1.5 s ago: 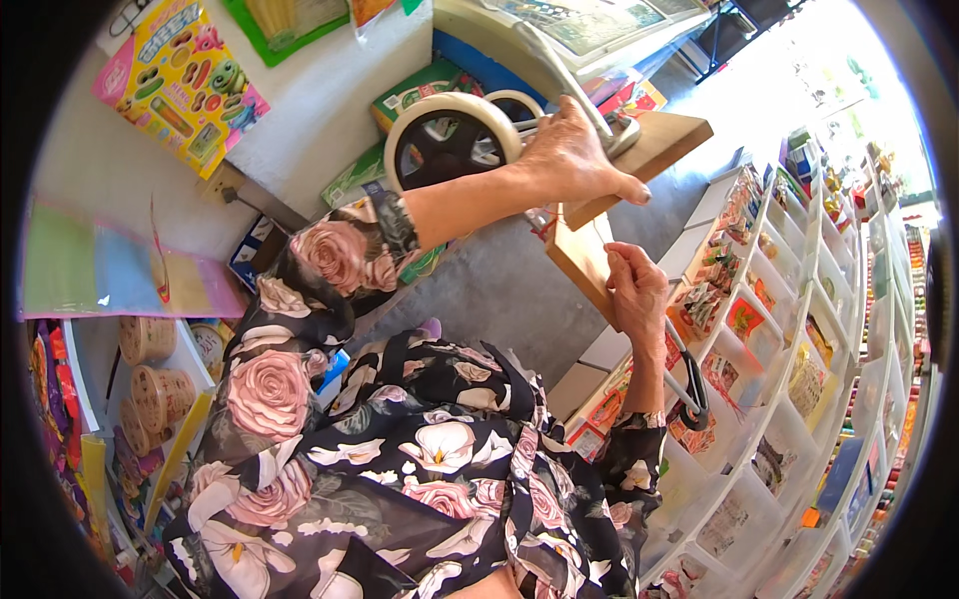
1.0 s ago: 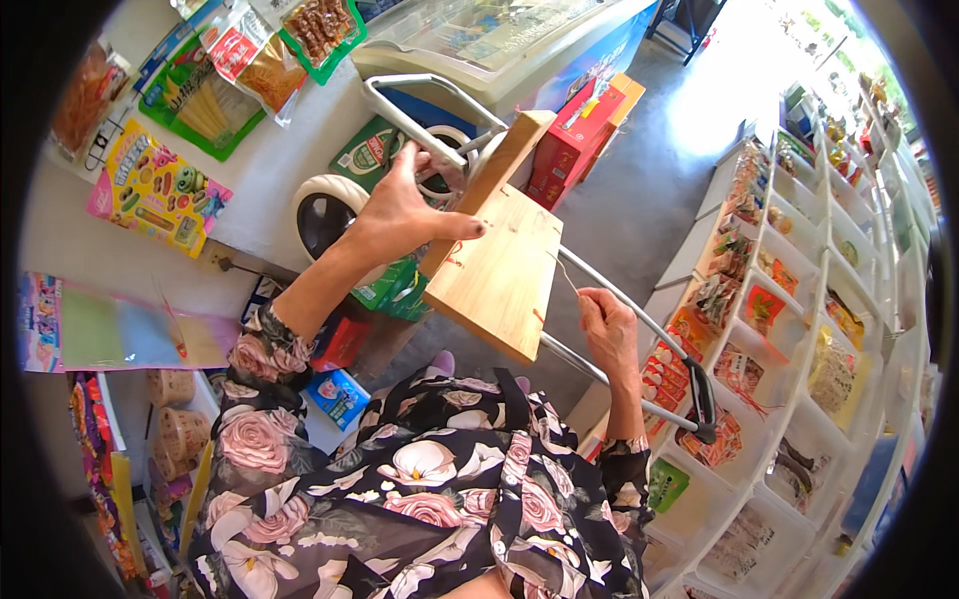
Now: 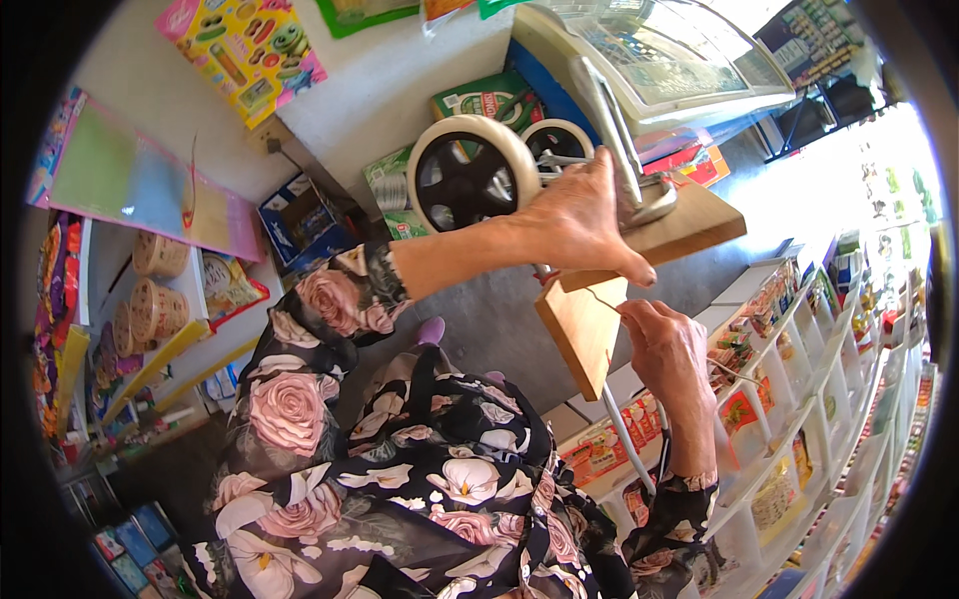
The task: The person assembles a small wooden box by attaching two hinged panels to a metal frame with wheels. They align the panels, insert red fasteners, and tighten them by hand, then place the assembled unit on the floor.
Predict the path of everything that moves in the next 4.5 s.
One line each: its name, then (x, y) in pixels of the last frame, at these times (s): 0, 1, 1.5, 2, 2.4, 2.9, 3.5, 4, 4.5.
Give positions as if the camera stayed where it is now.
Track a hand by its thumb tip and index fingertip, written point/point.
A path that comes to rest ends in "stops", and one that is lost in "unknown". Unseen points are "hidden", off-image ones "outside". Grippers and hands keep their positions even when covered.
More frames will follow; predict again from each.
wheeled metal cart with wooden panels: (587, 282) (595, 280) (567, 297) (541, 290) (535, 286) (542, 291) (558, 321) (538, 310) (597, 283)
thin wire: (617, 310) hidden hidden (668, 257) (547, 273) hidden hidden hidden hidden
left hand: (639, 274)/(604, 167) (682, 293)/(646, 172) (638, 296)/(611, 189) (573, 291)/(561, 185) (539, 287)/(531, 162) (596, 287)/(577, 191) (625, 327)/(603, 215) (557, 329)/(557, 215) (581, 320)/(559, 186)
right hand: (629, 322)/(626, 312) (670, 304)/(669, 307) (659, 287)/(660, 288) (583, 279)/(563, 256) (547, 277)/(545, 283) (595, 291)/(595, 283) (600, 324)/(607, 331) (562, 312)/(562, 307) (565, 306)/(545, 269)

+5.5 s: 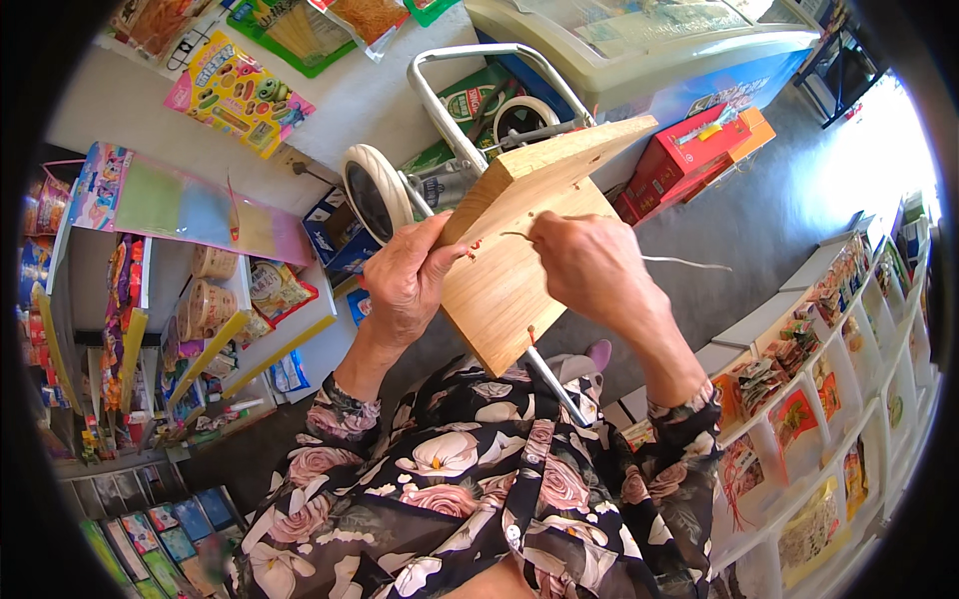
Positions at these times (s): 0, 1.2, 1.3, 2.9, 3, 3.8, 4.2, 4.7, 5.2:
wheeled metal cart with wooden panels: (517, 217) (517, 242) (516, 242) (540, 232) (540, 232) (511, 224) (501, 220) (495, 199) (495, 204)
thin wire: (532, 240) (584, 284) (587, 280) (545, 284) (543, 286) (534, 286) (522, 282) (502, 284) (531, 280)
left hand: (462, 246)/(444, 215) (494, 316)/(495, 274) (502, 310)/(500, 267) (465, 287)/(467, 273) (463, 286)/(467, 273) (446, 280)/(455, 261) (435, 267)/(447, 253) (423, 244)/(439, 232) (432, 247)/(444, 234)
right hand: (548, 250)/(549, 246) (585, 296)/(582, 292) (588, 295)/(585, 291) (550, 297)/(553, 289) (547, 297)/(551, 290) (539, 298)/(539, 291) (525, 294)/(528, 286) (507, 298)/(508, 292) (536, 291)/(532, 286)

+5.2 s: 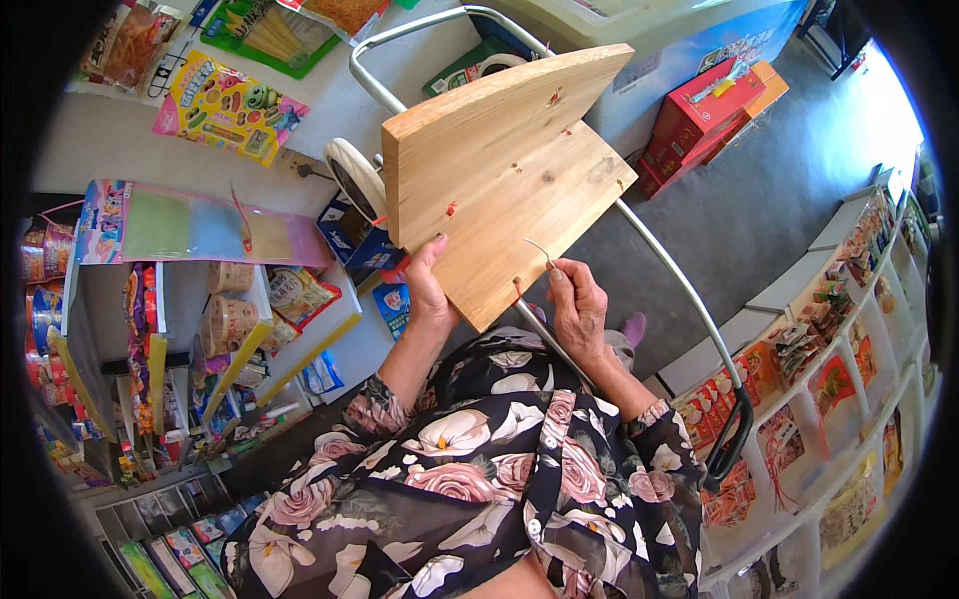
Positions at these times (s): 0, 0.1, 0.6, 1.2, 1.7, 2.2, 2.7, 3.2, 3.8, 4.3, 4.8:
thin wire: (548, 261) (552, 257) (535, 285) (531, 278) (539, 281) (541, 275) (544, 268) (549, 265) (577, 245) (507, 213) (484, 201)
left hand: (439, 236)/(452, 220) (440, 234)/(453, 219) (439, 232)/(454, 217) (443, 230)/(456, 213) (444, 238)/(449, 219) (438, 238)/(452, 216) (445, 233)/(459, 218) (448, 231)/(460, 220) (447, 227)/(461, 213) (450, 216)/(468, 204) (464, 217)/(465, 205)
right hand: (555, 271)/(551, 266) (558, 270)/(554, 264) (539, 293)/(542, 287) (522, 296)/(527, 290) (540, 283)/(533, 295) (534, 282)/(530, 292) (545, 277)/(537, 293) (550, 272)/(538, 290) (571, 260)/(566, 249) (528, 238)/(514, 208) (506, 218)/(490, 197)

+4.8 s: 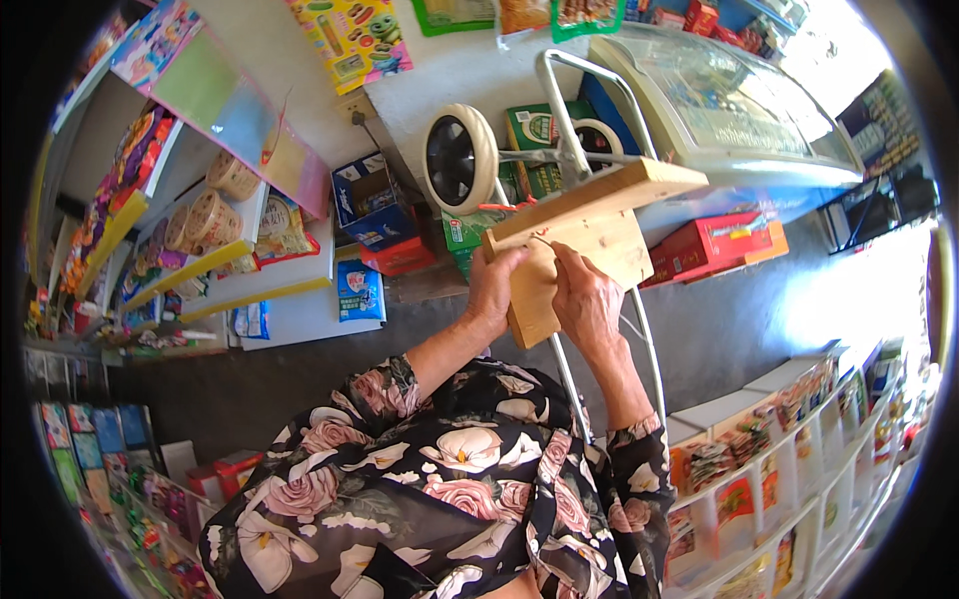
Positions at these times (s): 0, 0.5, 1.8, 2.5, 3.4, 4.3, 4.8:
wheeled metal cart with wooden panels: (562, 222) (553, 228) (567, 220) (589, 213) (617, 219) (604, 219) (608, 219)
left hand: (522, 247)/(520, 236) (531, 243)/(528, 237) (535, 279)/(529, 254) (629, 327)/(557, 253) (645, 340)/(587, 259) (633, 323)/(583, 247) (637, 323)/(586, 248)
right hand: (561, 267)/(557, 243) (571, 256)/(563, 241) (573, 234)/(570, 239) (630, 237)/(624, 242) (671, 259)/(664, 245) (689, 259)/(687, 234) (662, 246)/(663, 247)

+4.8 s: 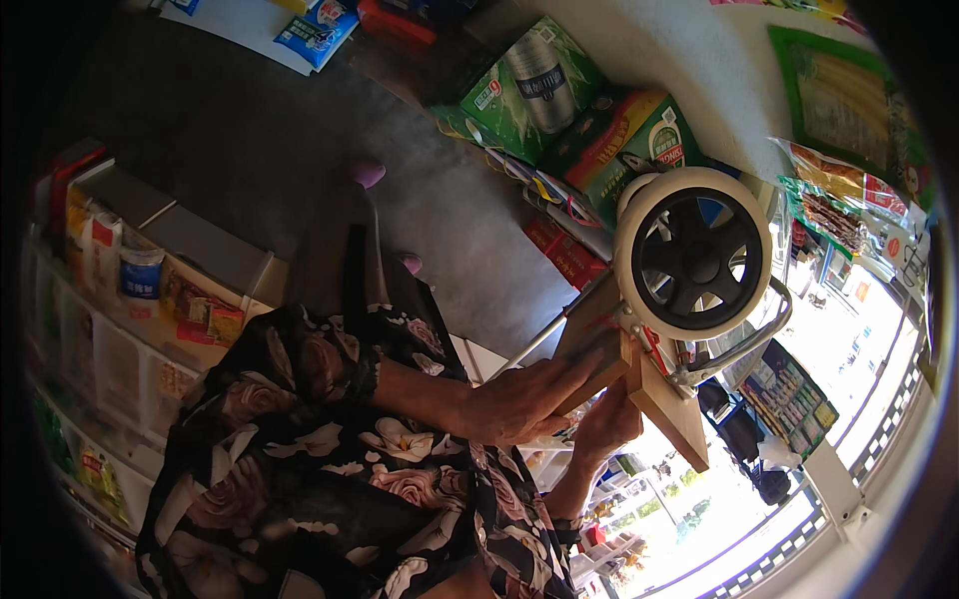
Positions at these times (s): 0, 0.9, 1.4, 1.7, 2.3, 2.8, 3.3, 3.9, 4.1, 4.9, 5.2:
wheeled metal cart with wooden panels: (632, 352) (609, 323) (614, 323) (621, 324) (618, 326) (618, 325) (620, 326) (617, 329) (632, 360) (632, 360) (617, 330)
thin wire: hidden (590, 337) (606, 334) (608, 332) (611, 347) hidden hidden (591, 396) (593, 407) (603, 362) (612, 363)
left hand: (564, 426)/(599, 354) (538, 385)/(577, 307) (549, 382)/(575, 322) (548, 376)/(582, 311) (554, 384)/(586, 316) (555, 384)/(582, 331) (557, 382)/(580, 335) (554, 370)/(580, 326) (554, 378)/(592, 321) (521, 594)/(507, 573) (555, 370)/(540, 337)
right hand: (624, 378)/(623, 372) (599, 345)/(598, 336) (610, 341)/(619, 329) (607, 343)/(617, 332) (605, 384)/(622, 357) (600, 400)/(625, 358) (611, 366)/(606, 355) (618, 360)/(615, 341) (622, 357)/(620, 342) (594, 373)/(598, 361) (599, 393)/(614, 381)

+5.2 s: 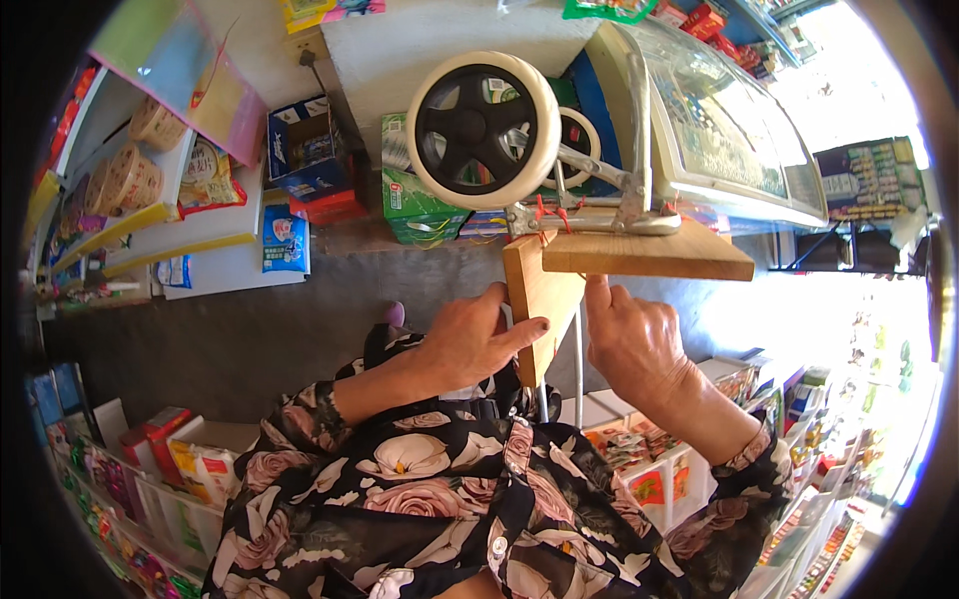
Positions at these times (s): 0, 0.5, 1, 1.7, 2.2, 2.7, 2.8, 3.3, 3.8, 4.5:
wheeled metal cart with wooden panels: (551, 247) (569, 251) stops
thin wire: (584, 277) (639, 372) (618, 360) (589, 321) (565, 291) (602, 302) (600, 302) (572, 281) (565, 293) (567, 298)
left hand: (535, 325)/(511, 311) (565, 325)/(530, 323) (569, 326)/(543, 317) (501, 265)/(515, 241) (504, 253)/(508, 250) (508, 252)/(508, 247) (504, 251)/(506, 247) (494, 249)/(495, 243) (507, 252)/(523, 249) (528, 256)/(534, 258)
right hand: (604, 314)/(604, 290) (603, 280)/(592, 289) (583, 279)/(578, 269) (565, 294)/(565, 300) (580, 325)/(566, 313) (602, 324)/(582, 316) (599, 318)/(579, 312) (590, 290)/(558, 287) (601, 294)/(559, 303) (587, 318)/(557, 317)

